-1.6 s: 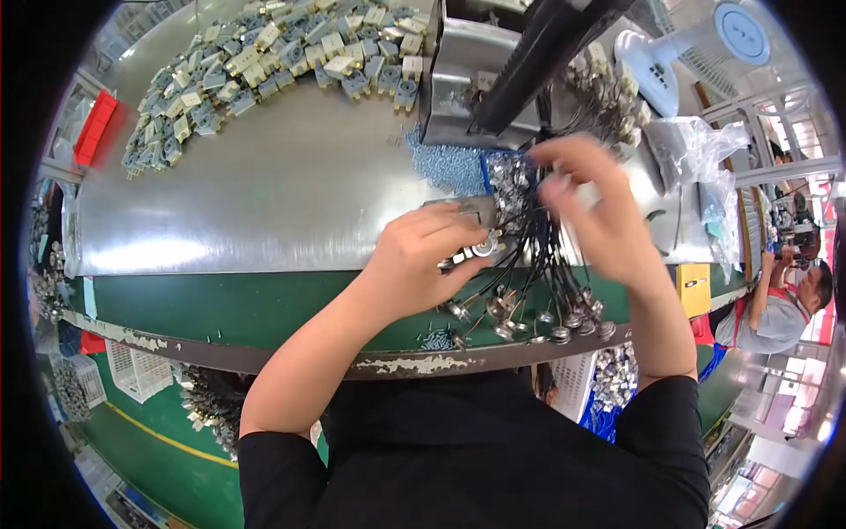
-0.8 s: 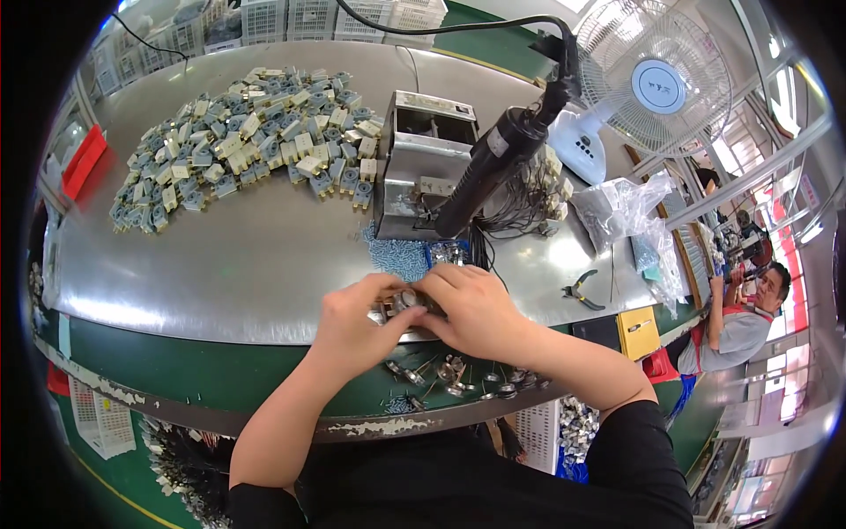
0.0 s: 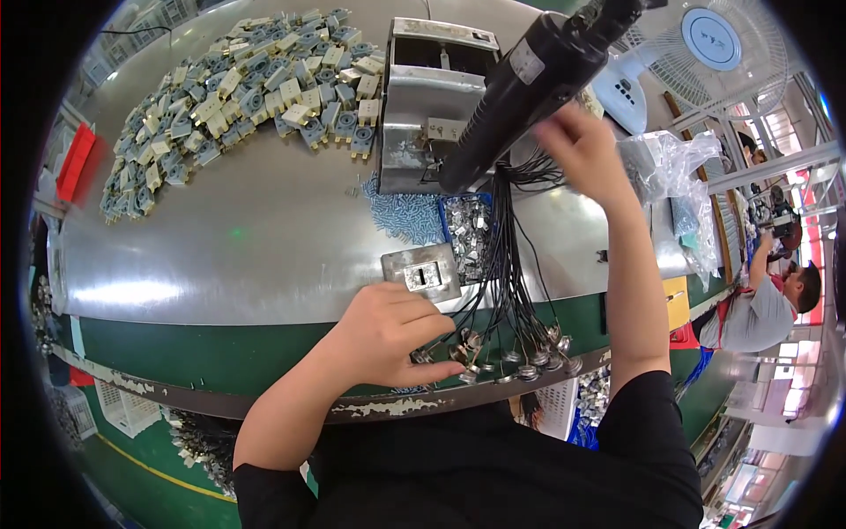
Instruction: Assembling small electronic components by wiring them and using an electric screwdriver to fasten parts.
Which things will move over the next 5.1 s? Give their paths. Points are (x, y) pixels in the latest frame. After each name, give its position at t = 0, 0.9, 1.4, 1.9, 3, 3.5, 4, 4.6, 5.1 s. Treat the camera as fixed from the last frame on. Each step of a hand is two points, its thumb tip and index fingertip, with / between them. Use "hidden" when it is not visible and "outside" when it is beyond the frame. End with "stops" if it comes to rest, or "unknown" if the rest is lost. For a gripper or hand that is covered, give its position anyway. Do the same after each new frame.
round metal capsule with black wire: hidden hidden hidden (442, 352) (353, 328) (373, 291) (418, 293) (407, 331) (413, 314)
left hand: (451, 363)/(446, 331) (479, 358)/(470, 309) (503, 255)/(503, 258) (463, 277)/(490, 261) (361, 327)/(358, 332) (386, 298)/(393, 292) (413, 300)/(451, 267) (414, 384)/(414, 317) (425, 335)/(400, 309)
right hand: (538, 130)/(540, 128) (512, 207)/(516, 194) (513, 207)/(525, 195) (488, 273)/(499, 236) (422, 308)/(417, 294) (439, 294)/(426, 277) (457, 295)/(448, 274) (440, 324)/(448, 315) (428, 300)/(437, 295)

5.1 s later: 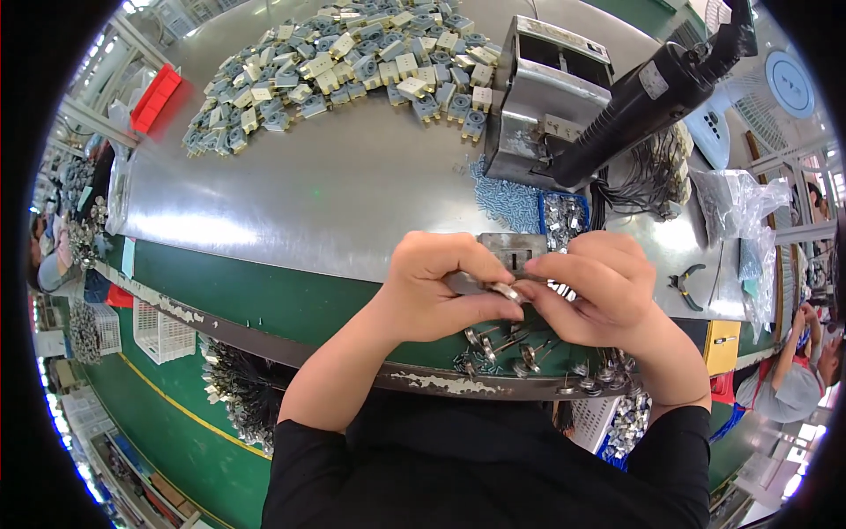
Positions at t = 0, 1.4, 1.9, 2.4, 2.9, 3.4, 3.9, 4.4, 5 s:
round metal capsule with black wire: (505, 292) (504, 242) (500, 258) (511, 259) (497, 301) (539, 302) (497, 310) (515, 303) (510, 298)
grey and cream switch housing: hidden hidden hidden hidden (266, 111) (342, 228) (459, 251) (511, 262) (515, 260)
left hand: (509, 316)/(492, 286) (516, 254)/(518, 235) (503, 253)/(514, 282) (509, 274)/(509, 257) (281, 141)/(272, 119) (351, 244)/(338, 209) (469, 268)/(473, 230) (514, 281)/(516, 257) (452, 174)/(454, 153)
right hand: (523, 281)/(536, 276) (541, 274)/(511, 226) (540, 268)/(506, 237) (548, 276)/(519, 218) (564, 242)/(561, 225) (570, 231)/(574, 223) (565, 233)/(564, 224) (574, 232)/(574, 212) (583, 261)/(568, 247)

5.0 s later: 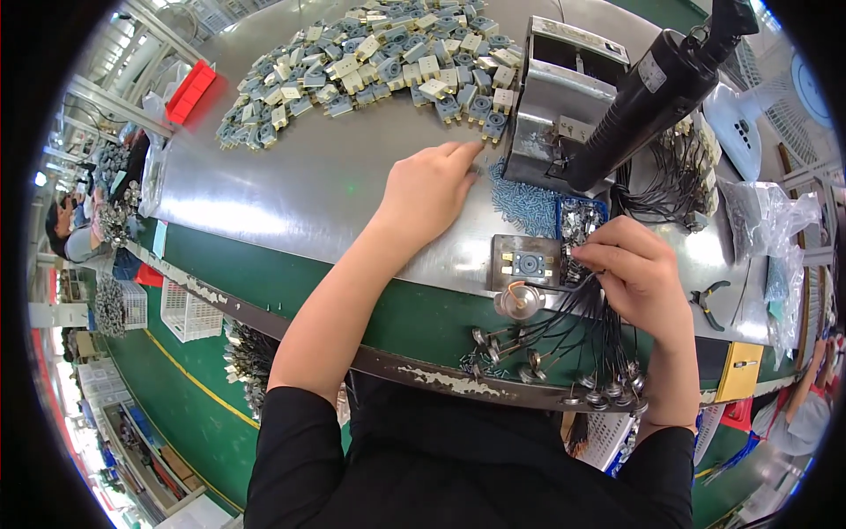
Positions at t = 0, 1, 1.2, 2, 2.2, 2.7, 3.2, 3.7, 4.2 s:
round metal capsule with black wire: (520, 302) (530, 350) (556, 356) (618, 185) (581, 204) (525, 253) (533, 258) (542, 267) (534, 266)
left hand: (473, 175)/(476, 154) (470, 174)/(486, 168) (503, 230)/(517, 219) (527, 279)/(531, 259) (529, 284)/(534, 249) (534, 279)/(541, 236) (533, 276)/(537, 238) (532, 285)/(534, 250) (534, 284)/(539, 254)
right hand: (598, 269)/(582, 253) (581, 339)/(575, 326) (590, 355)/(585, 342) (642, 238)/(615, 220) (618, 249)/(599, 224) (573, 274)/(564, 255) (579, 255)/(568, 242) (574, 262)/(565, 251) (573, 271)/(561, 257)

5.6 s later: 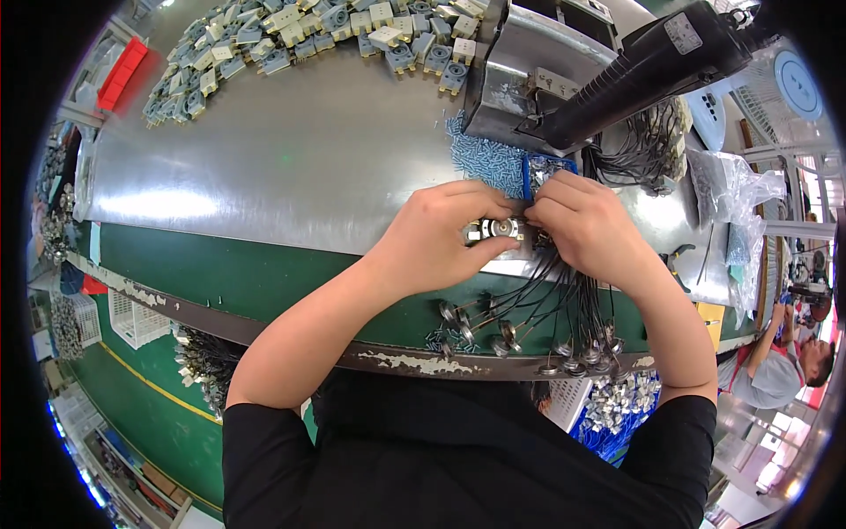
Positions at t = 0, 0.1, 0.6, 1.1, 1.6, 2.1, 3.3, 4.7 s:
right hand: (554, 226)/(541, 217) (553, 227)/(540, 217) (549, 233)/(538, 220) (544, 217)/(535, 200) (539, 224)/(535, 217) (532, 224)/(509, 184) stops

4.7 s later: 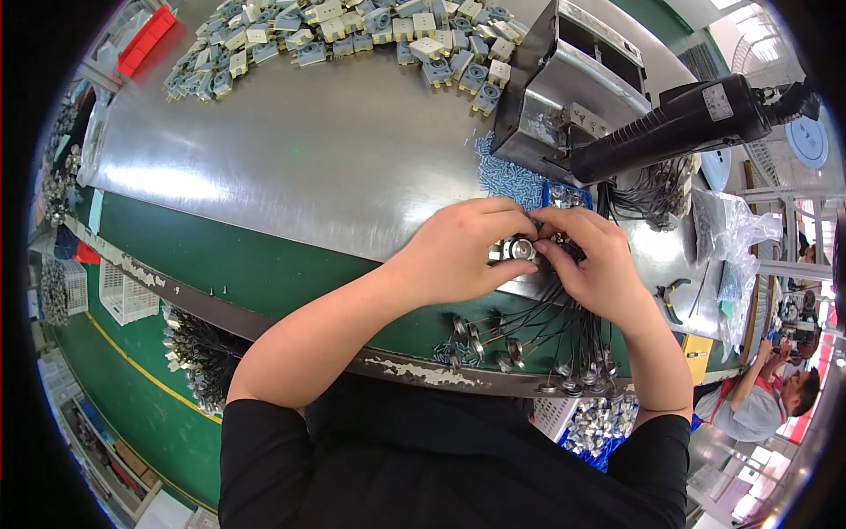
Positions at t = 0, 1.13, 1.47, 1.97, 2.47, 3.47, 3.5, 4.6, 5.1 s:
right hand: (545, 247)/(536, 213) (546, 247)/(536, 216) (544, 247)/(536, 218) (544, 247)/(535, 219) (544, 247)/(536, 219) (544, 247)/(537, 220) (544, 247)/(536, 221) (545, 247)/(537, 220) (771, 234)/(785, 200)

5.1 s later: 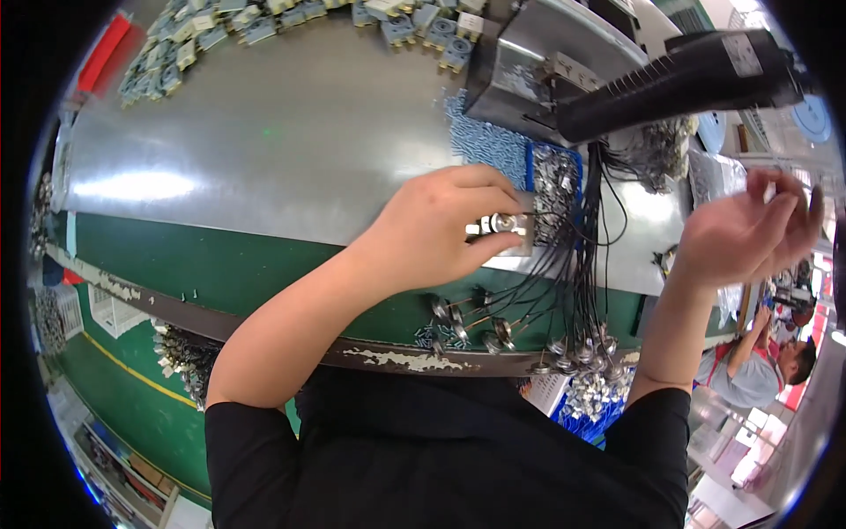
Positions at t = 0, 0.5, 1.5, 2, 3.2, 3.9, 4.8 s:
black electric screwdriver: (685, 83) (678, 96) (696, 46) (691, 50) (684, 217) (667, 234) (711, 150)
right hand: (777, 205)/(791, 168) (770, 124)/(653, 18) unknown

